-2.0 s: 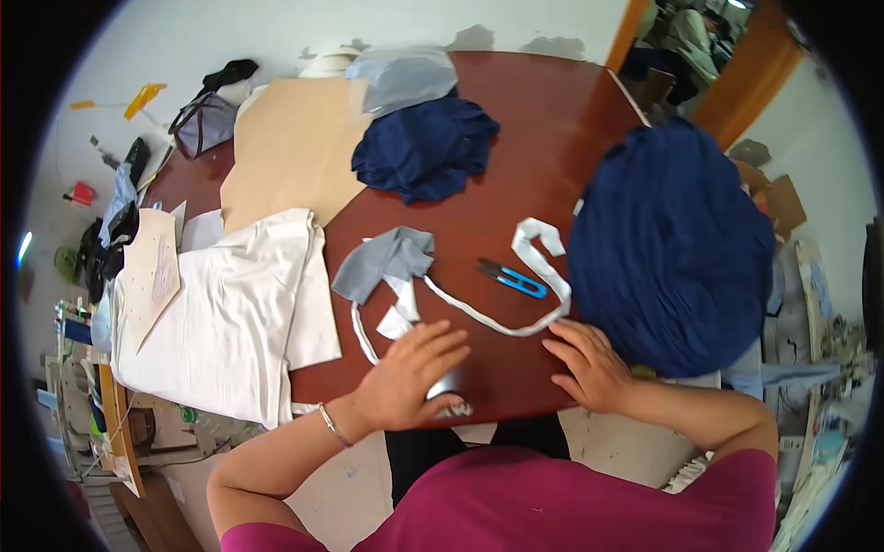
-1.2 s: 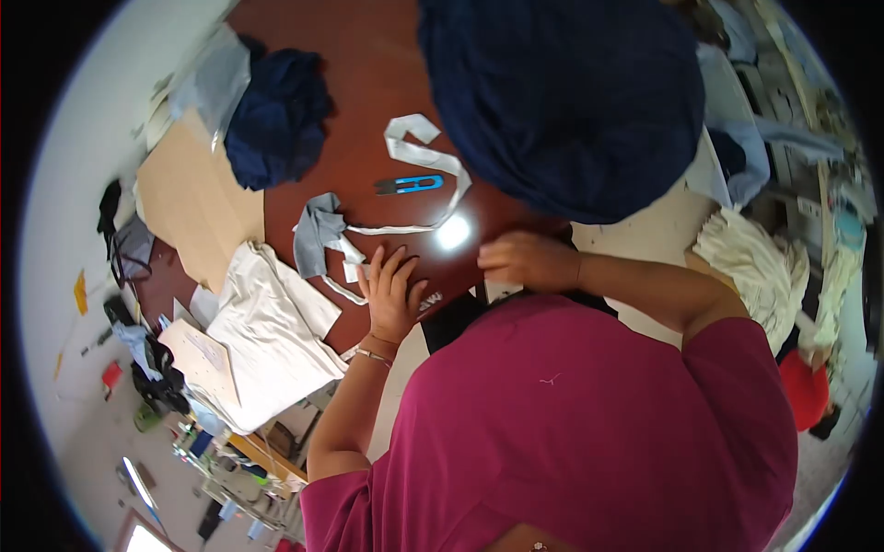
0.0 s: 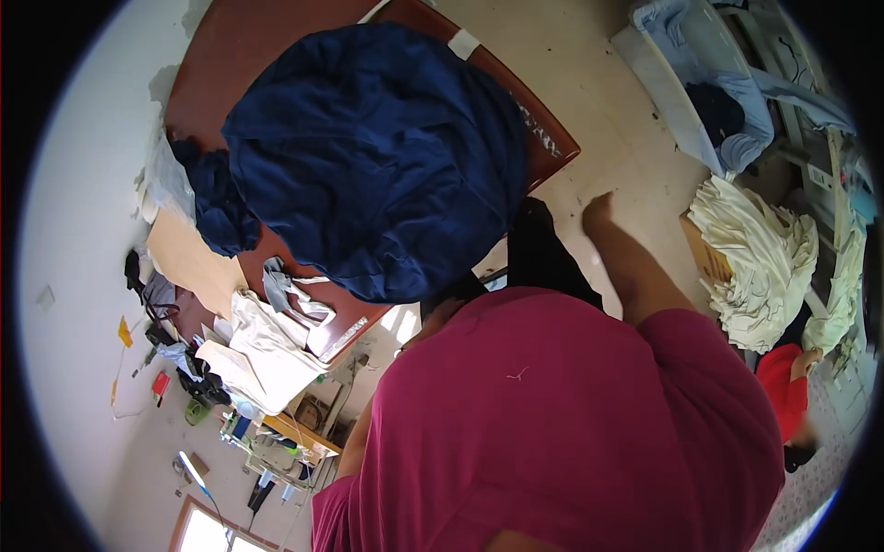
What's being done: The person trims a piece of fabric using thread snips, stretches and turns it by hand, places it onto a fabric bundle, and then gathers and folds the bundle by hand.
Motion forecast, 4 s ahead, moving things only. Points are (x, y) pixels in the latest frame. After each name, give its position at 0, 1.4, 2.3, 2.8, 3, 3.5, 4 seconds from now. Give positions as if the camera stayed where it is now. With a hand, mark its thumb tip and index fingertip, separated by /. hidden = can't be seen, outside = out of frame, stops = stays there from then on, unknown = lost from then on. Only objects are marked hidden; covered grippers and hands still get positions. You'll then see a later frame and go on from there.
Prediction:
blue thread snips: (318, 248) (318, 248) (316, 247) (287, 268) stops
long white fabric strip with grey scrap: (287, 290) (287, 290) (287, 290) (284, 278) (286, 275) (193, 284) (124, 167)
left hand: (458, 320)/(452, 300) (445, 307)/(436, 304) (320, 255)/(303, 242) (304, 276)/(273, 284) (302, 291)/(273, 294) (176, 324)/(165, 318) (133, 188)/(106, 181)
right hand: (579, 216)/(593, 201) (547, 240)/(558, 232) (596, 202)/(598, 202) (580, 236)/(581, 234) (578, 238)/(580, 235) (571, 240)/(572, 234) (576, 134)/(578, 112)

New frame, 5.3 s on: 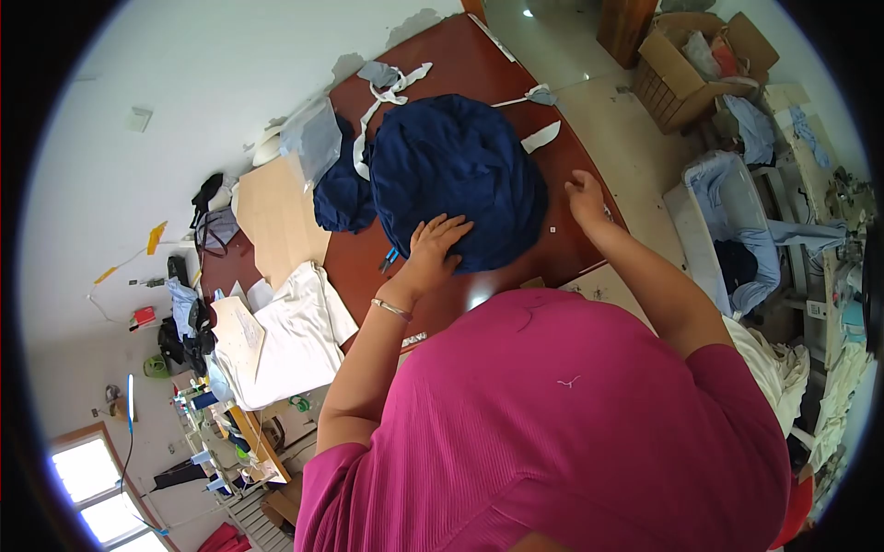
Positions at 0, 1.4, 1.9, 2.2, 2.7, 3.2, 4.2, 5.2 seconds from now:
white fabric tie strip with grey scrap: (536, 97) (516, 80) (496, 68) (549, 71) (535, 114) (466, 95) (416, 81) (416, 81)
left hand: (456, 260)/(470, 225) (480, 265)/(469, 223) (478, 269)/(466, 227) (477, 271)/(465, 227) (481, 270)/(467, 226) (476, 267)/(461, 223) (470, 263)/(456, 231) (478, 232)/(483, 218)
right hand: (566, 180)/(573, 171) (536, 2)/(535, 5) outside unknown

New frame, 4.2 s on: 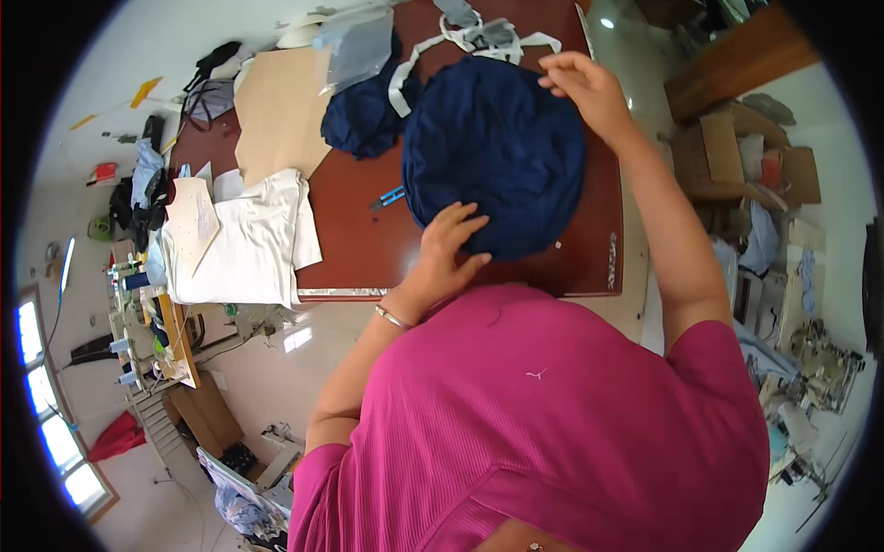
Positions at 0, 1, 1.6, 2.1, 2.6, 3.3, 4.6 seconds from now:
large stack of round navy fabric: (493, 156) (489, 174) (483, 169) (474, 168) (475, 169) stops
left hand: (483, 255)/(486, 219) (505, 229)/(514, 215) (488, 184)/(492, 185) (484, 176)/(502, 174) (490, 194)/(503, 179) (490, 224)/(500, 211) (487, 228)/(489, 216)
right hand: (553, 71)/(544, 64) (536, 220)/(544, 213) (510, 245)/(505, 237) (505, 253)/(506, 250) (504, 226)/(502, 216) (508, 223)/(508, 219) (501, 216)/(504, 211)

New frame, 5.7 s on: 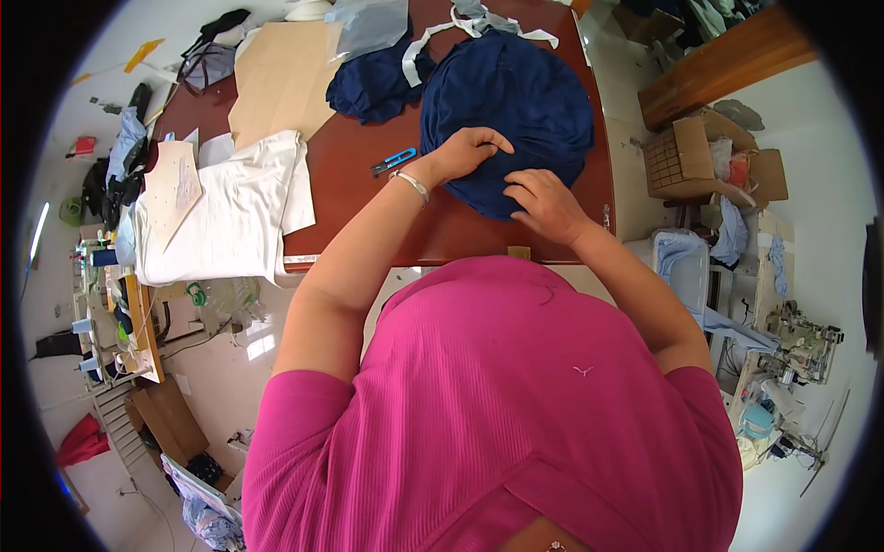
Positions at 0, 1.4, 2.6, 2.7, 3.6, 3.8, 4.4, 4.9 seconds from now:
left hand: (494, 152)/(509, 154) (493, 134)/(503, 133) (503, 139)/(514, 140) (513, 155)/(520, 152) (500, 141)/(501, 138) (497, 143)/(505, 150) (498, 138)/(515, 141) (521, 161)/(514, 153)
right hand: (515, 208)/(513, 194) (523, 216)/(527, 213) (535, 193)/(537, 191) (539, 177)/(541, 177) (536, 203)/(530, 180) (541, 206)/(534, 185) (539, 208)/(540, 203) (537, 144)/(541, 140)

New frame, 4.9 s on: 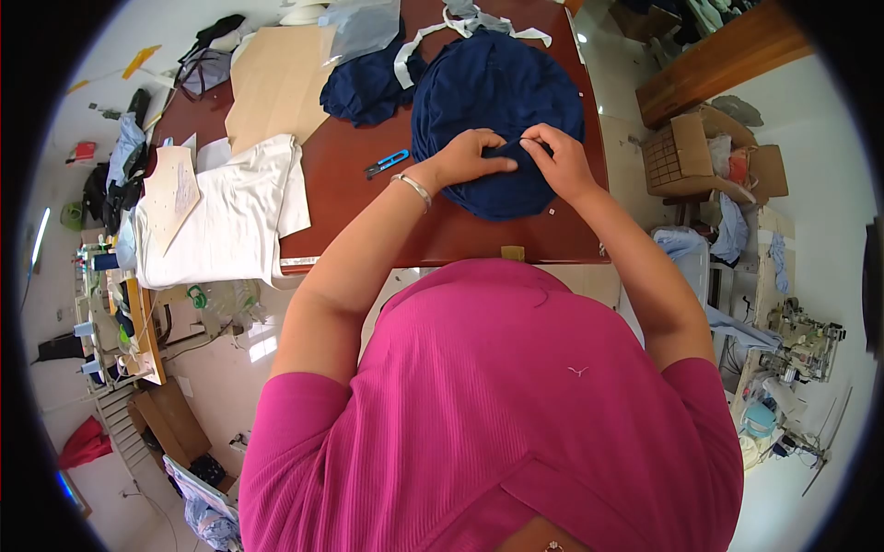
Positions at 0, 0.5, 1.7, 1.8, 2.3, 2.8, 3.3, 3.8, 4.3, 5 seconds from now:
left hand: (511, 161)/(505, 153) (493, 125)/(498, 136) (496, 138)/(495, 138) (492, 138)/(495, 140) (501, 172)/(504, 167) (497, 133)/(502, 129) (503, 168)/(510, 162) (496, 136)/(499, 135) (493, 137)/(507, 141) (502, 140)/(501, 136)
right hand: (526, 143)/(530, 139) (506, 205)/(505, 198) (506, 205)/(508, 196) (509, 196)/(511, 190) (513, 165)/(515, 160) (506, 188)/(506, 181) (515, 167)/(520, 168) (509, 189)/(509, 182) (516, 210)/(516, 207) (511, 202)/(512, 195)

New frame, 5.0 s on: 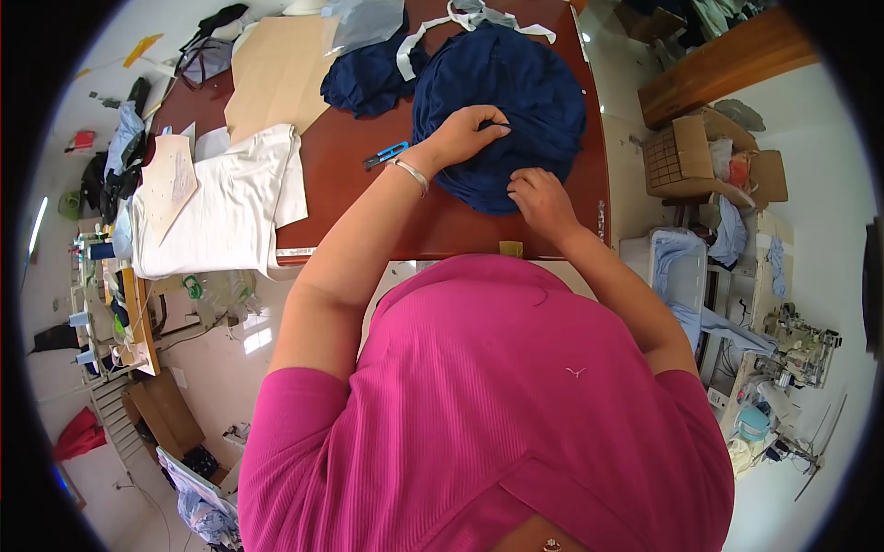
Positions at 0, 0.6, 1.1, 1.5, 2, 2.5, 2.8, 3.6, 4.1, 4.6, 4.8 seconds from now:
left hand: (503, 134)/(503, 130) (507, 152)/(511, 154) (503, 128)/(501, 125) (505, 127)/(504, 123) (500, 136)/(504, 121) (498, 123)/(500, 135) (499, 129)/(511, 134) (510, 145)/(506, 136) (503, 133)/(508, 131) (502, 148)/(500, 138) (499, 134)/(500, 127)
right hand: (511, 196)/(512, 189) (524, 163)/(525, 162) (510, 190)/(505, 178) (521, 184)/(519, 182) (513, 176)/(514, 169) (509, 175)/(512, 160) (508, 191)/(511, 179) (524, 148)/(527, 140) (511, 186)/(512, 180) (521, 155)/(521, 146) (501, 181)/(497, 172)

